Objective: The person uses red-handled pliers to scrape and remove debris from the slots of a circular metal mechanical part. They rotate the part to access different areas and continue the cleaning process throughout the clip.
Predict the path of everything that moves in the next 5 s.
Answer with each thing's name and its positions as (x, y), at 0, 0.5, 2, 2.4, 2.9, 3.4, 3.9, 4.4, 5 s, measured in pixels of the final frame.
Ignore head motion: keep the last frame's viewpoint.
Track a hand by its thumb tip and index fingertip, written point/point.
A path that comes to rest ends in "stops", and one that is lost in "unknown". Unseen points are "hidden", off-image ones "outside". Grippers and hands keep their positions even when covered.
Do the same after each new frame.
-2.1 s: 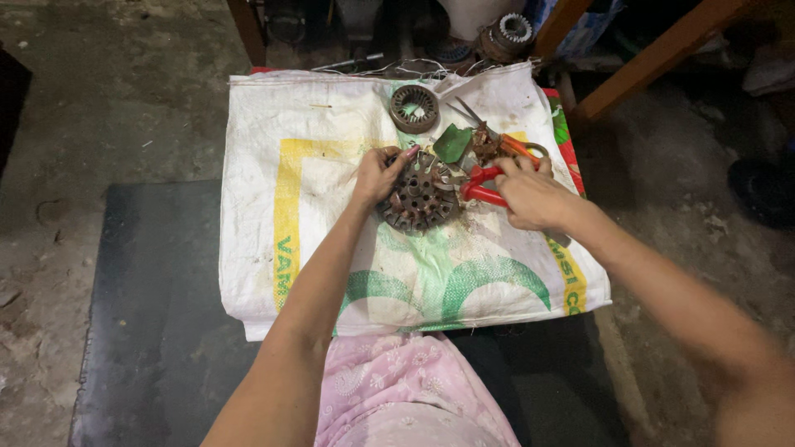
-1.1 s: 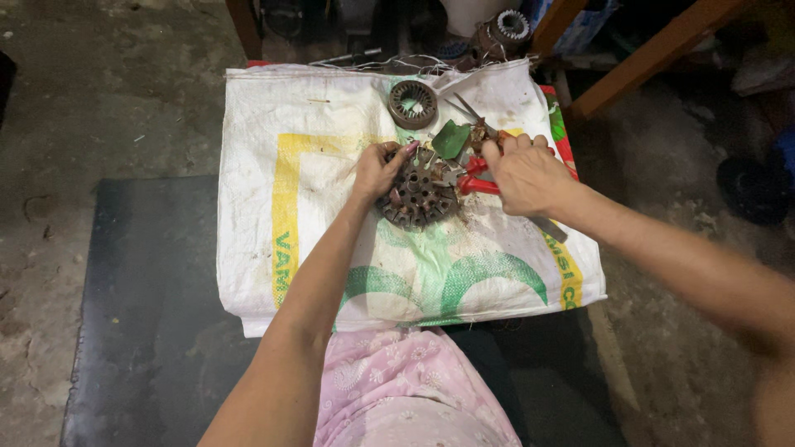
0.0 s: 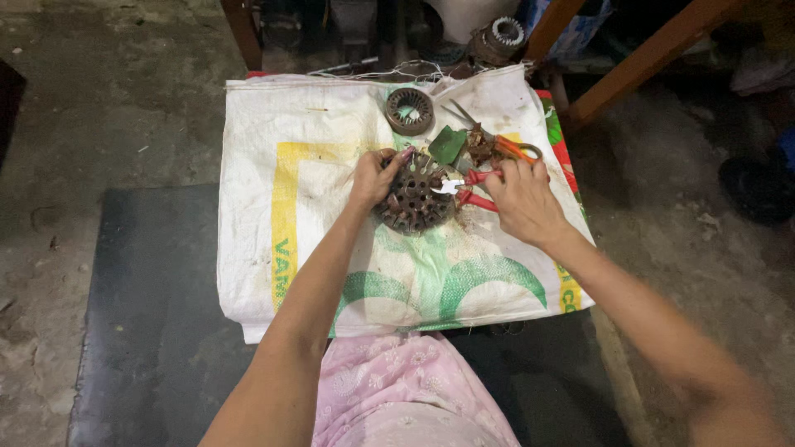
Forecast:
red-handled pliers: (473, 189) (477, 192) (461, 169) (482, 170) (483, 174) (479, 171) (481, 169) (478, 172) (478, 176)
right hand: (505, 199)/(497, 182) (500, 225)/(495, 196) (488, 161)/(493, 143) (522, 177)/(519, 157) (525, 182)/(513, 162) (519, 172)/(504, 159) (508, 168)/(503, 155) (517, 176)/(502, 160) (512, 179)/(510, 170)

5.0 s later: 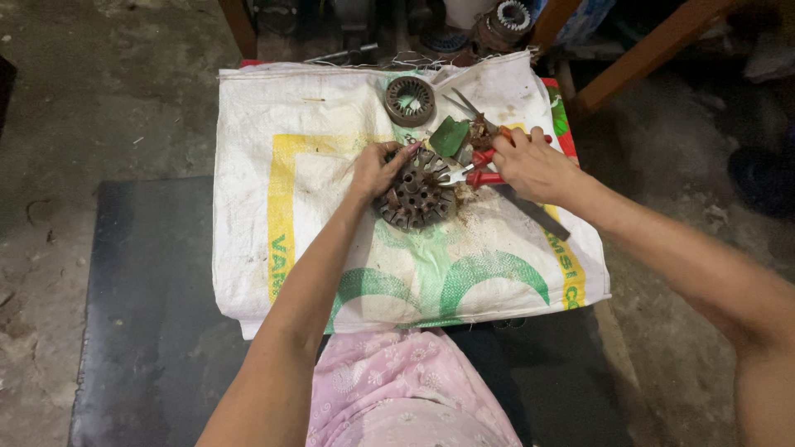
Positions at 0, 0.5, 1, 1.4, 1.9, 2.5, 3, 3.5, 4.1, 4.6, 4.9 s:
red-handled pliers: (481, 169) (483, 184) (486, 184) (482, 188) (473, 199) (469, 200) (470, 198) (467, 206) (463, 210) stops
slotted metal stator with shaft: (414, 190) (415, 190) (414, 190) (412, 192) (405, 177) (416, 172) (413, 168) stops
left hand: (413, 148)/(408, 154) (413, 144)/(404, 155) (408, 140)/(405, 159) (409, 142)/(405, 160) (429, 141)/(404, 148) (415, 207)/(404, 136) (396, 151)/(378, 127) (398, 161)/(388, 130) (396, 160)/(389, 131) (390, 155)/(391, 134) (425, 197)/(398, 127)
right hand: (516, 171)/(514, 162) (520, 198)/(510, 182) (527, 197)/(499, 187) (512, 199)/(508, 187) (501, 223)/(500, 201) (495, 228)/(490, 213) (490, 226)/(492, 219) (488, 236)/(490, 220) (485, 238)/(484, 224) (456, 232)/(470, 225) (468, 234)/(480, 216)

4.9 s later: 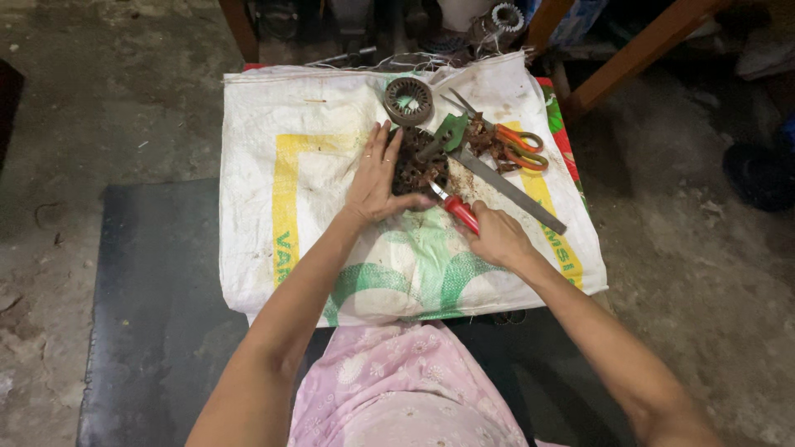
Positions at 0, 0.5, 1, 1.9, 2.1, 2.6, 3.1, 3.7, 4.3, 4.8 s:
red-handled pliers: (457, 209) (464, 209) (460, 203) (464, 212) (464, 211) (463, 212) (456, 190) (467, 188) (461, 194) (460, 201)
left hand: (423, 197)/(396, 129) (430, 219)/(392, 128) (427, 214)/(394, 131) (422, 210)/(396, 131) (423, 211)/(397, 131) (420, 213)/(398, 130) (422, 205)/(390, 128) stops
right hand: (466, 233)/(477, 215) (467, 229)/(487, 210) (463, 222)/(487, 196) (484, 246)/(466, 234) (488, 238)/(464, 230) (487, 235)/(457, 229) (481, 214)/(480, 198) (496, 216)/(495, 199) (477, 226)/(482, 205) (479, 218)/(481, 207)

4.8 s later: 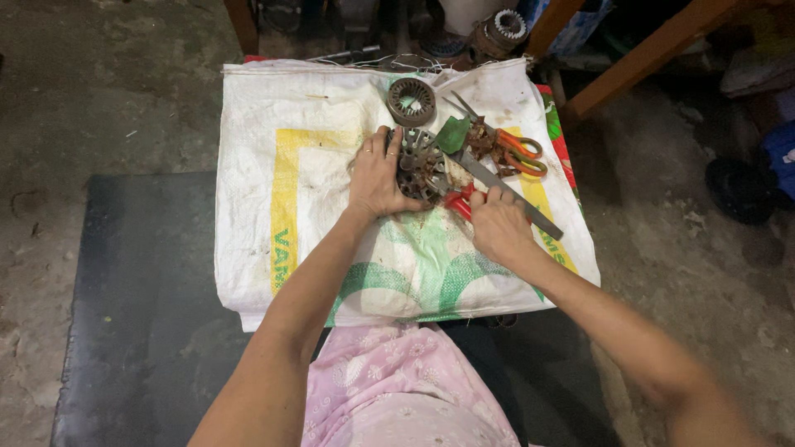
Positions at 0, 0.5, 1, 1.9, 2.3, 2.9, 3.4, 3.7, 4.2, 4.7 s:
red-handled pliers: (463, 201) (460, 207) (466, 204) (469, 202) (456, 210) (471, 194) (461, 193) (463, 191) (463, 175) (491, 190)
right hand: (483, 219)/(484, 208) (483, 230)/(477, 217) (480, 230)/(483, 228) (495, 231)/(489, 231) (475, 237)/(472, 230) (494, 228)/(489, 203) (477, 226)/(480, 209) (486, 219)/(480, 205) (486, 191)/(488, 170) (491, 223)/(495, 197)

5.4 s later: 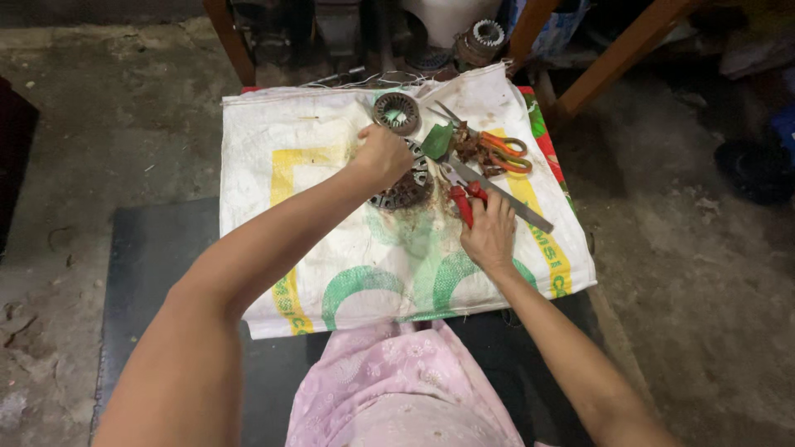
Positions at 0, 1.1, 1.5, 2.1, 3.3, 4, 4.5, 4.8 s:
red-handled pliers: (467, 194) (473, 194) (473, 191) (471, 196) (478, 193) (486, 193) (482, 204) (480, 191)
slotted metal stator with shaft: (401, 178) (429, 170) (418, 162) (420, 181) (432, 170) (431, 174) (425, 183) (422, 183)
left hand: (388, 166)/(386, 160) (416, 187)/(417, 182) (414, 189)/(410, 178) (387, 154)/(390, 135) (401, 167)/(410, 156) (419, 189)/(412, 163) (431, 157)/(418, 165) (430, 154)/(417, 169)
right hand: (466, 222)/(473, 202) (472, 222)/(482, 204) (468, 218)/(480, 201) (467, 223)/(479, 206) (475, 224)/(489, 204) (474, 215)/(490, 202) (488, 227)/(495, 219) (488, 213)/(490, 202)

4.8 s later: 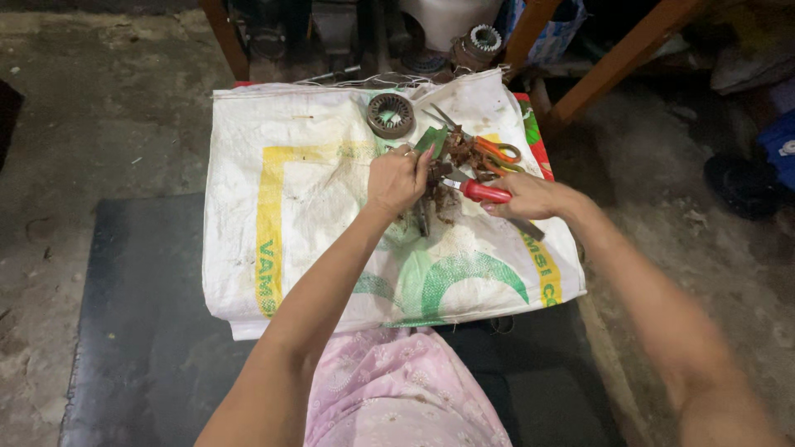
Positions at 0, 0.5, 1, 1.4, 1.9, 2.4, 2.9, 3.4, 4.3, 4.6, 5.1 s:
red-handled pliers: (479, 191) (473, 181) (468, 189) (459, 193) (454, 200) (449, 202) (455, 196) (470, 164) (463, 156) (465, 162) (464, 174)
slotted metal stator with shaft: (421, 181) (418, 178) (416, 180) (408, 183) (405, 174) (408, 169) (409, 160) (411, 160) (411, 158) (412, 162) (412, 176)
left hand: (430, 152)/(416, 167) (428, 152)/(413, 168) (427, 157)/(413, 166) (418, 154)/(402, 168) (399, 147)/(393, 164) (402, 139)/(393, 160) (413, 119)/(397, 141) (414, 119)/(402, 135) (413, 118)/(401, 132) (426, 120)/(401, 141) (440, 153)/(406, 155)
right hand: (487, 214)/(489, 203) (482, 202)/(491, 198) (470, 212)/(478, 197) (478, 225)/(485, 205) (477, 227)/(477, 205) (466, 232)/(469, 205) (481, 227)/(476, 220) (497, 178)/(501, 157) (491, 166)/(493, 146) (488, 172)/(492, 155) (488, 179)/(490, 166)

